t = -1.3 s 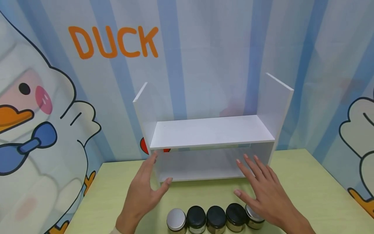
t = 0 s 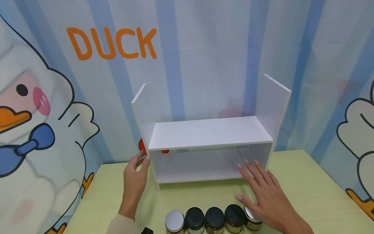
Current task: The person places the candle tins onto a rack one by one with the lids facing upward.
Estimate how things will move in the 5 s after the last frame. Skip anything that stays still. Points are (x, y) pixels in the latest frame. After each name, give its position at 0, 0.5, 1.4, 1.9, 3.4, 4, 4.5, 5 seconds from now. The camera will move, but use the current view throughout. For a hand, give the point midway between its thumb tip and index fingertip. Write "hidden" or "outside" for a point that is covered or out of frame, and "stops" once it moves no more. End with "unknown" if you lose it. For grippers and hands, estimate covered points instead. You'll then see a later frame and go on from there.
left hand: (150, 150) (153, 145) stops

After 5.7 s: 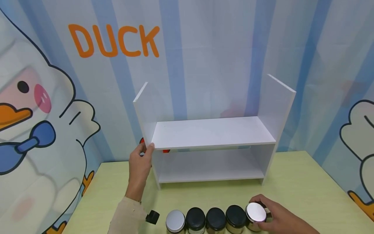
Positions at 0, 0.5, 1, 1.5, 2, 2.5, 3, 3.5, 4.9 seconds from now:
candle jar with silver lid: (255, 216) (255, 216) (255, 216) (255, 216) (255, 216) (254, 216) (255, 216) (255, 214) (257, 202)
right hand: (245, 205) (246, 204) (247, 205) (247, 204) (247, 204) (246, 204) (246, 203) (246, 200) (250, 188)

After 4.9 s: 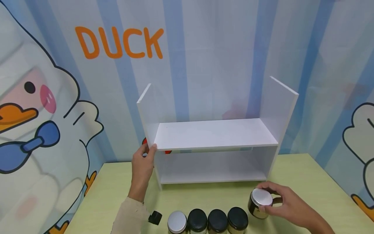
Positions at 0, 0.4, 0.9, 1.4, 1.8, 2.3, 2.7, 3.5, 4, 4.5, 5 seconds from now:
candle jar with silver lid: (259, 203) (259, 200) (259, 195) (259, 192) (258, 188) (258, 181) (258, 176) (258, 165) (256, 159) (256, 152) (257, 147)
right hand: (252, 190) (252, 187) (251, 182) (251, 179) (250, 174) (250, 170) (251, 164) (252, 155) (250, 149) (250, 142) (250, 138)

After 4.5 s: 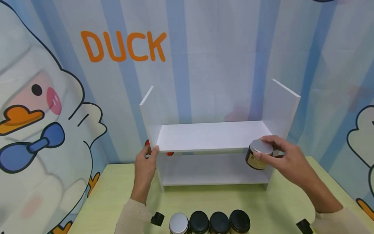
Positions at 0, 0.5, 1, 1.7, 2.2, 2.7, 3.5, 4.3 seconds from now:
candle jar with silver lid: (259, 155) (259, 150) (259, 148) (259, 145) (257, 143) (257, 141) (255, 138) (254, 135)
right hand: (252, 145) (252, 141) (253, 138) (252, 136) (251, 134) (250, 132) (248, 129) (246, 127)

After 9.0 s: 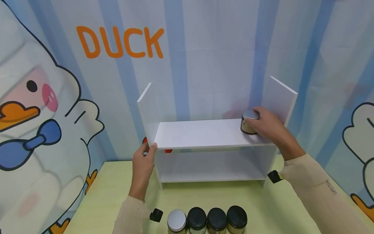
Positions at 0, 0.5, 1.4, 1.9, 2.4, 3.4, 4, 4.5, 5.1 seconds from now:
right hand: (245, 113) (244, 112) (246, 118) (248, 123) (250, 133) (240, 161) (231, 181) (228, 192) (226, 203)

